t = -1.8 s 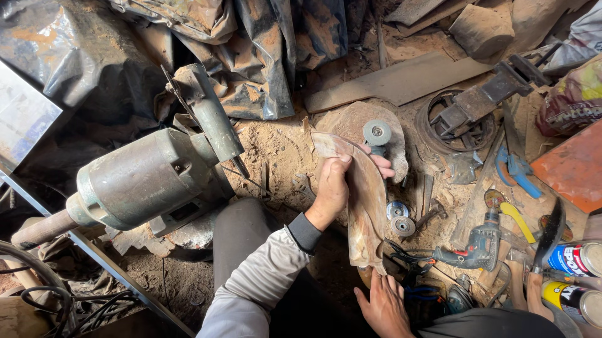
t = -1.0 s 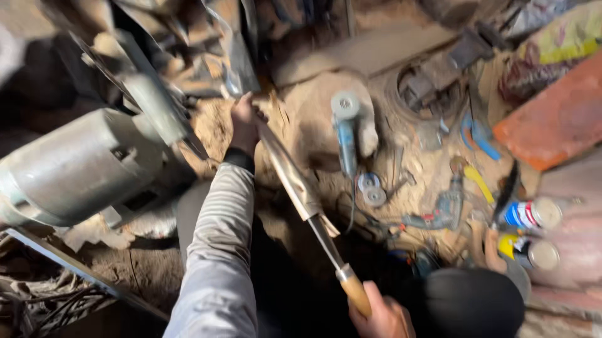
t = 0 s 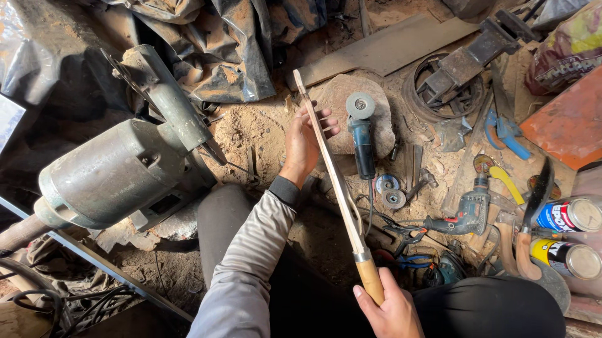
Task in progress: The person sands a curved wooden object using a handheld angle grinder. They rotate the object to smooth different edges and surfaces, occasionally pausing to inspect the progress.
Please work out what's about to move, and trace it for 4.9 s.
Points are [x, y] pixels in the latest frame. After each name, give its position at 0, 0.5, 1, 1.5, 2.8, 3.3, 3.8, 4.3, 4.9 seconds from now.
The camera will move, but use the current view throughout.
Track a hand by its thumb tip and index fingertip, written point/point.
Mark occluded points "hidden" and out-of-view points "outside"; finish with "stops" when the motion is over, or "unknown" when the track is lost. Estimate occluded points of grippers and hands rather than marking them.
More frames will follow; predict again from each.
curved wooden knife sheath: [332, 171] [327, 185] [318, 187] [305, 167] [300, 166] [334, 189] [273, 141] [314, 240] [324, 207]
long knife with wooden handle: [367, 269] [350, 265] [359, 256] [361, 265] [377, 288] [394, 279] outside [551, 214] [518, 195]
left hand: [305, 113]/[316, 102] [309, 113]/[315, 116] [305, 122]/[307, 132] [286, 101]/[287, 108] [280, 97]/[280, 107] [324, 122]/[323, 132] [257, 83]/[258, 89] [351, 172]/[345, 171] [333, 119]/[349, 126]
right hand: [356, 288]/[370, 280] [348, 288]/[362, 260] [350, 287]/[361, 267] [368, 320]/[380, 299] outside/[399, 324] [373, 309]/[386, 288] outside [523, 252]/[544, 255] [501, 212]/[507, 211]

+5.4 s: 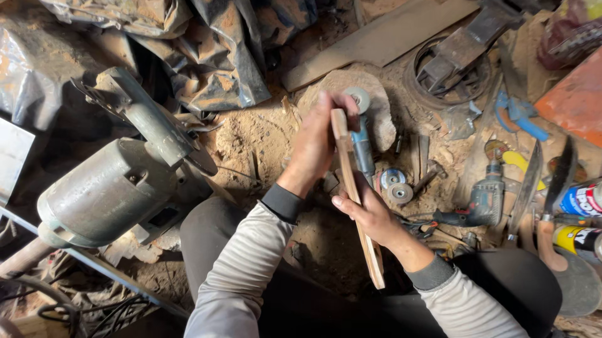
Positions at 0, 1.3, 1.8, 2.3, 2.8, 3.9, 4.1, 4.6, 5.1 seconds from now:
curved wooden knife sheath: [354, 192] [323, 184] [334, 209] [332, 209] [318, 193] [328, 189] [330, 193] [330, 197] [351, 199]
left hand: [324, 94]/[352, 111] [235, 109]/[256, 160] [291, 120]/[313, 130] [298, 121]/[318, 135] [280, 114]/[306, 110] [331, 152]/[342, 148] [329, 148]/[341, 142] [331, 151]/[344, 145] [345, 189]/[347, 182]
right hand: [335, 198]/[337, 182] [318, 217]/[346, 177] [327, 226]/[314, 198] [319, 220]/[318, 195] [309, 210]/[328, 175] [330, 193]/[326, 177] [333, 189]/[327, 173] [337, 189]/[329, 176] [355, 177]/[350, 165]

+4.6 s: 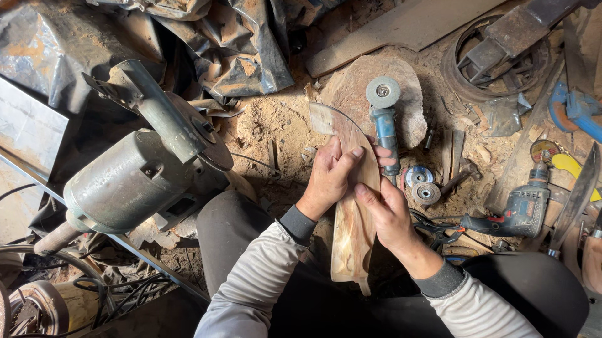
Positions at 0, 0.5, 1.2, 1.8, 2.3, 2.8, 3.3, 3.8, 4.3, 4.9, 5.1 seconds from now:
curved wooden knife sheath: [354, 195] [376, 199] [382, 203] [384, 204] [402, 171] [386, 148] [318, 126] [333, 142] [355, 140] [358, 138] [361, 137]
blue angle grinder: [384, 124] [384, 124] [384, 124] [384, 124] [384, 124] [384, 124] [384, 124] [386, 79] [401, 144] [429, 143] [430, 144]
left hand: [357, 147]/[372, 141] [370, 188]/[373, 179] [377, 188]/[373, 189] [381, 188]/[376, 187] [383, 192]/[370, 165] [349, 161]/[363, 154] [291, 138]/[299, 133] [307, 153]/[312, 149] [353, 170]/[354, 171] [334, 161]/[327, 162] [342, 167]/[333, 166]
right hand: [361, 187]/[354, 172] [382, 176]/[377, 162] [385, 176]/[384, 157] [390, 173]/[389, 155] [445, 144]/[441, 129] [480, 140]/[459, 130] [396, 136]/[412, 135] [422, 130]/[419, 127] [505, 155]/[468, 139] [460, 157]/[466, 142] [429, 161]/[459, 139]

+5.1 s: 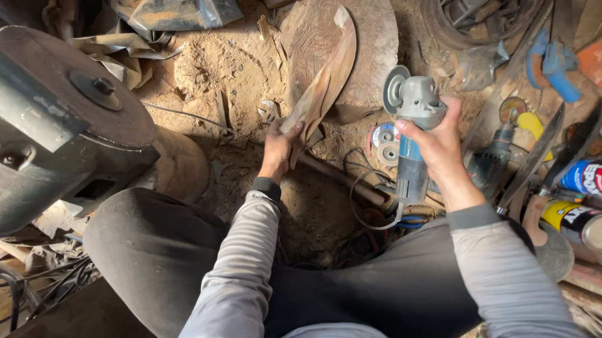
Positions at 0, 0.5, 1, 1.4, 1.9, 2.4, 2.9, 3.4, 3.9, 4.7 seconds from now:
curved wooden knife sheath: [325, 86] [320, 103] [323, 109] [321, 106] [320, 106] [321, 101] stops
blue angle grinder: [414, 136] [349, 132] [350, 127] [368, 91] [356, 98] [355, 75] [365, 57] [350, 72] [352, 67] [361, 61]
left hand: [302, 123]/[292, 120] [296, 138]/[292, 135] [289, 139]/[284, 133] [289, 140]/[283, 133] [285, 136]/[274, 129] [285, 131]/[272, 123] [282, 126]/[270, 118] stops
right hand: [398, 121]/[434, 95] [349, 154]/[367, 111] [350, 154]/[365, 111] [363, 116]/[383, 79] [353, 140]/[367, 99] [358, 121]/[374, 82] [363, 105]/[383, 66] [352, 121]/[370, 82] [357, 114]/[375, 76] [360, 109]/[379, 74]

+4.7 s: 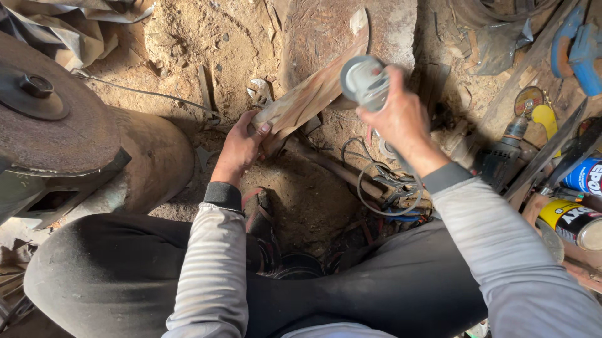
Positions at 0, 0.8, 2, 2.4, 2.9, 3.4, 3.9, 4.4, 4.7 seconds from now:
blue angle grinder: [372, 89] [358, 110] [371, 91] [378, 77] [388, 59] [359, 91] [360, 87] [367, 81] [360, 87]
left hand: [271, 123]/[258, 109] [270, 128]/[257, 116] [265, 120]/[255, 106] [264, 118]/[254, 105] [262, 112]/[254, 99] [264, 114]/[252, 98] [265, 118]/[254, 105] [265, 121]/[254, 108] [270, 123]/[254, 110]
right hand: [361, 111]/[388, 69] [348, 132]/[372, 88] [361, 114]/[388, 68] [368, 101]/[394, 56] [372, 78]/[403, 34] [353, 114]/[375, 66] [353, 110]/[379, 62] [358, 103]/[386, 58] [349, 110]/[378, 61]

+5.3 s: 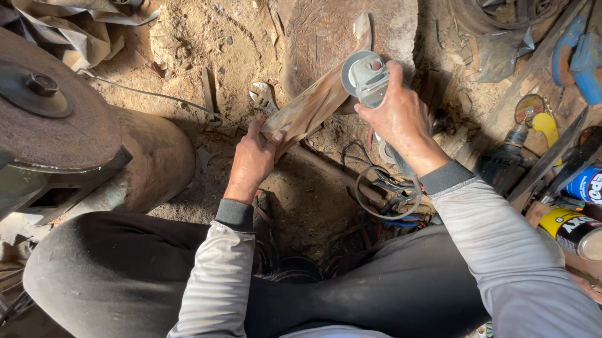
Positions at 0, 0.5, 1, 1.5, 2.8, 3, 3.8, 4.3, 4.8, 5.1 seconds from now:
curved wooden knife sheath: [320, 99] [319, 98] [317, 97] [316, 94] [319, 90] [321, 93] [318, 111] [211, 145] [210, 173] [240, 181]
blue angle grinder: [372, 86] [368, 89] [371, 82] [389, 65] [413, 77] [422, 69] [393, 69] [372, 77] [360, 74] [357, 78]
left hand: [280, 132]/[263, 120] [279, 132]/[262, 122] [277, 130]/[263, 120] [272, 126]/[259, 114] [269, 128]/[266, 123] [291, 147]/[282, 136] [329, 121]/[328, 103] [199, 122]/[217, 94] [171, 126]/[212, 118] [202, 129]/[234, 118]
right hand: [358, 109]/[389, 65] [356, 112]/[385, 67] [357, 104]/[386, 62] [371, 81]/[405, 39] [391, 69]/[433, 28] [430, 34]/[419, 43] [425, 27]/[355, 57] [348, 81]/[368, 82] [333, 86]/[386, 72] [305, 133]/[292, 128]

